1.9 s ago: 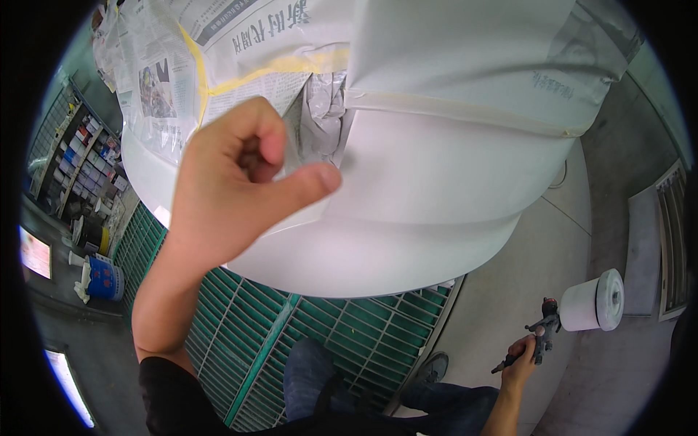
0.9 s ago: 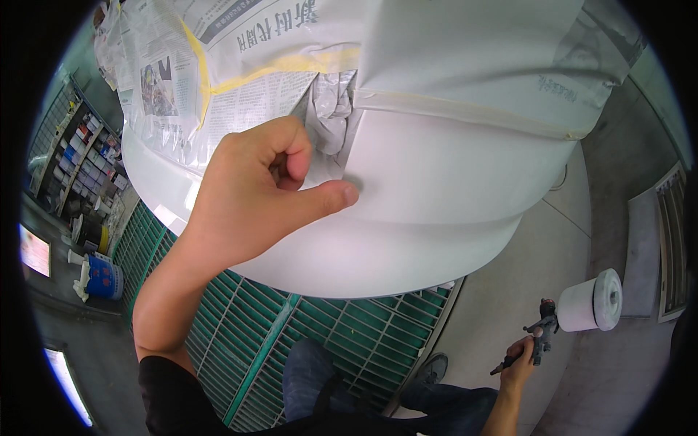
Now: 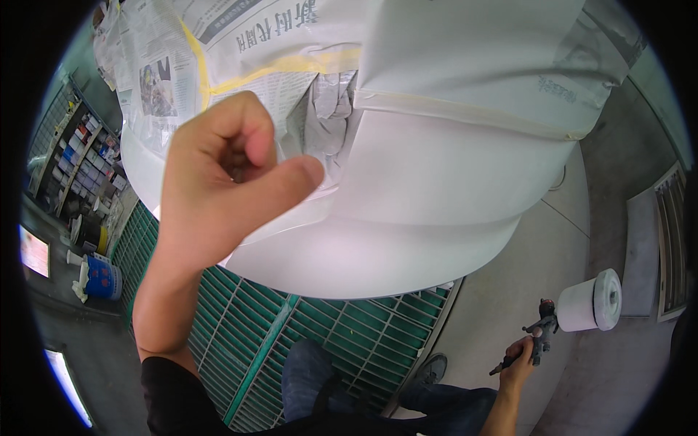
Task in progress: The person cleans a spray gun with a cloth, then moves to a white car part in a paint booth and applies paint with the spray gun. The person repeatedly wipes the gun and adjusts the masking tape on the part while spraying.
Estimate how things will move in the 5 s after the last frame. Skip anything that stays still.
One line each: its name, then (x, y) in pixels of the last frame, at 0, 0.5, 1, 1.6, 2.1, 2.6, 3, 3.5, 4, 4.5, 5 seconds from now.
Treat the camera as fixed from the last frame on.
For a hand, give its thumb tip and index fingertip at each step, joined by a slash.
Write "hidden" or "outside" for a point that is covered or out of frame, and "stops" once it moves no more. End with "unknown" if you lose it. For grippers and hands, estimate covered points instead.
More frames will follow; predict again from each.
left hand: (313, 170)/(250, 171) (309, 199)/(261, 191) (270, 41)/(196, 65) outside outside unknown
right hand: (528, 338)/(521, 349) (527, 339)/(521, 349) (527, 337)/(521, 344) (524, 340)/(521, 342) (528, 342)/(524, 346) (529, 338)/(522, 347) (532, 332)/(525, 342) (540, 332)/(533, 341) (540, 329)/(532, 338) (534, 333)/(528, 341) (525, 337)/(520, 343)

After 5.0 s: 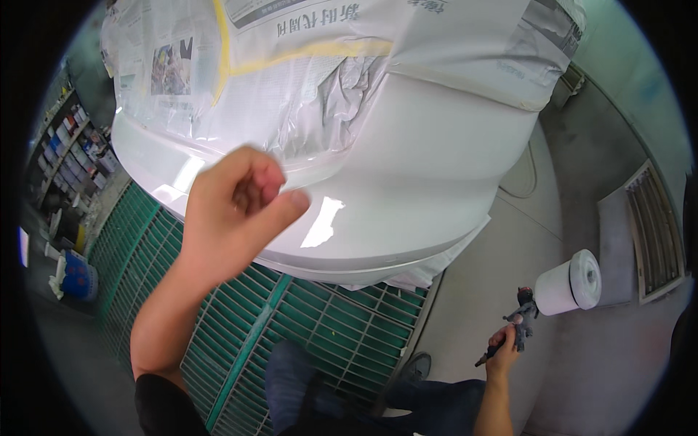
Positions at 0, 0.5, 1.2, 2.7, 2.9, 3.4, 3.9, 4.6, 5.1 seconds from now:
left hand: (299, 202)/(274, 196) (354, 147)/(319, 129) (354, 148)/(323, 129) (347, 130)/(308, 122) (350, 139)/(314, 131) (352, 147)/(317, 134) (352, 152)/(321, 137) (359, 144)/(324, 138) (358, 144)/(323, 138)

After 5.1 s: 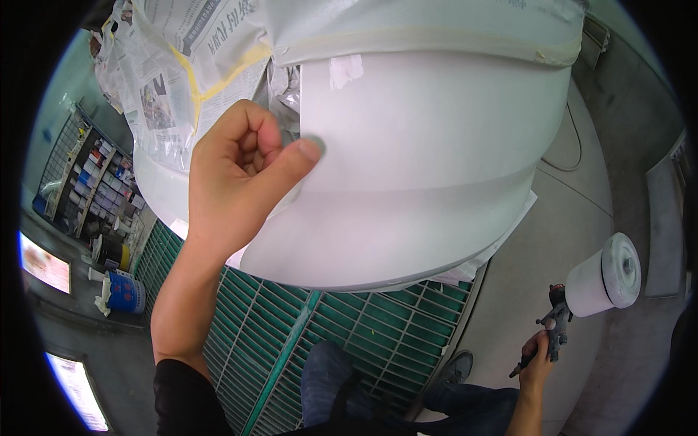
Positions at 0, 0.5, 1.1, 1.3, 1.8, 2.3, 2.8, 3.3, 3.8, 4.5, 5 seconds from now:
spray gun with white paint cup: (580, 291) (580, 291) (580, 290) (576, 284) (573, 281) (574, 282) (591, 289) (603, 289) (610, 288) (614, 291) (567, 307)
left hand: (308, 148)/(271, 151) (309, 158)/(273, 158) (208, 116)/(199, 122) outside/(215, 27) outside outside (152, 210)/(149, 210) (333, 356)/(326, 357) (348, 353)/(341, 356) (380, 369)/(375, 362) outside/(394, 425)
right hand: (542, 333)/(538, 339) (541, 333)/(536, 339) (541, 331)/(536, 340) (539, 326)/(535, 333) (537, 327)/(532, 329) (538, 327)/(533, 333) (548, 326)/(543, 332) (561, 322)/(554, 334) (570, 317)/(561, 329) (575, 325)/(567, 339) (534, 346)/(529, 358)

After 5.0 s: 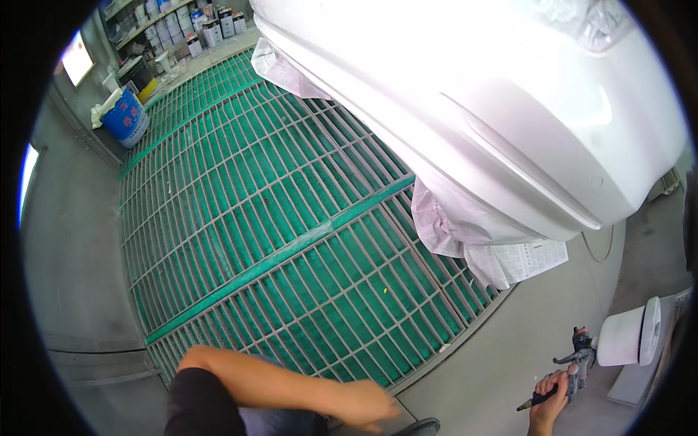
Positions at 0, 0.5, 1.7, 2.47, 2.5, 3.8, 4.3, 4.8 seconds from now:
spray gun with white paint cup: (611, 341) (526, 346) (447, 353) (441, 355) (440, 354) (408, 352) (417, 352) (424, 359)
left hand: (375, 429)/(386, 413) (333, 398)/(336, 374) (316, 323)/(302, 321) (301, 318)/(288, 316) (301, 318)/(288, 316) (301, 320)/(291, 316) (291, 313)/(282, 309) (298, 320)/(287, 315)
right hand: (567, 372)/(555, 384) (496, 374)/(494, 380) (455, 386)/(456, 382) (453, 388)/(451, 380) (453, 388)/(450, 380) (424, 387)/(421, 378) (431, 388)/(428, 381) (437, 391)/(435, 387)

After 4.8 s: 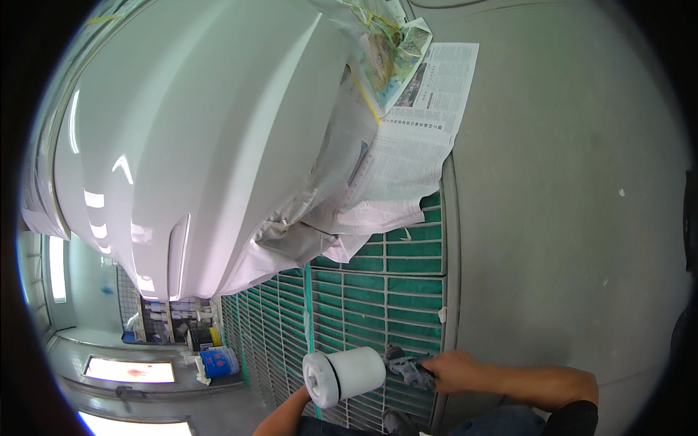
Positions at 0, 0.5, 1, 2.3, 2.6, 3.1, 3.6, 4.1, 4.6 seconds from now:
spray gun with white paint cup: (361, 372) (362, 369) (362, 370) outside outside (185, 405) (175, 372) (173, 348) (170, 319)
left hand: (338, 382)/(337, 382) (337, 382)/(335, 383) (340, 385)/(338, 385) outside outside outside outside (213, 407)/(216, 407) (179, 348)/(182, 345)
right hand: (433, 380)/(432, 376) (435, 378)/(436, 372) (431, 378)/(432, 373) outside outside (181, 408)/(186, 407) (171, 372)/(175, 371) (170, 350)/(171, 349) (169, 321)/(172, 321)

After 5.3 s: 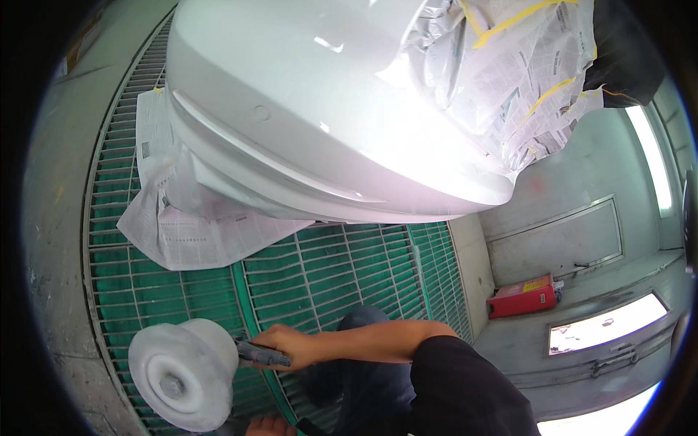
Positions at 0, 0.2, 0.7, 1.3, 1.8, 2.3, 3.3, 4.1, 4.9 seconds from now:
spray gun with white paint cup: (200, 364) (193, 353) (177, 336) (180, 321) (177, 318) (193, 309) (206, 317) (184, 325) (177, 331)
left hand: outside/(288, 435) outside/(266, 433) outside/(254, 431) outside/(253, 423) (249, 431)/(254, 416) (247, 429)/(249, 420) outside/(259, 423) outside/(255, 421) outside/(255, 421)
right hand: (259, 366)/(259, 359) (249, 357)/(247, 351) (225, 361)/(219, 357) (223, 351)/(216, 346) (219, 349)/(214, 346) (226, 344)/(222, 342) (232, 351)/(227, 347) (225, 352)/(218, 347) (224, 353)/(219, 349)

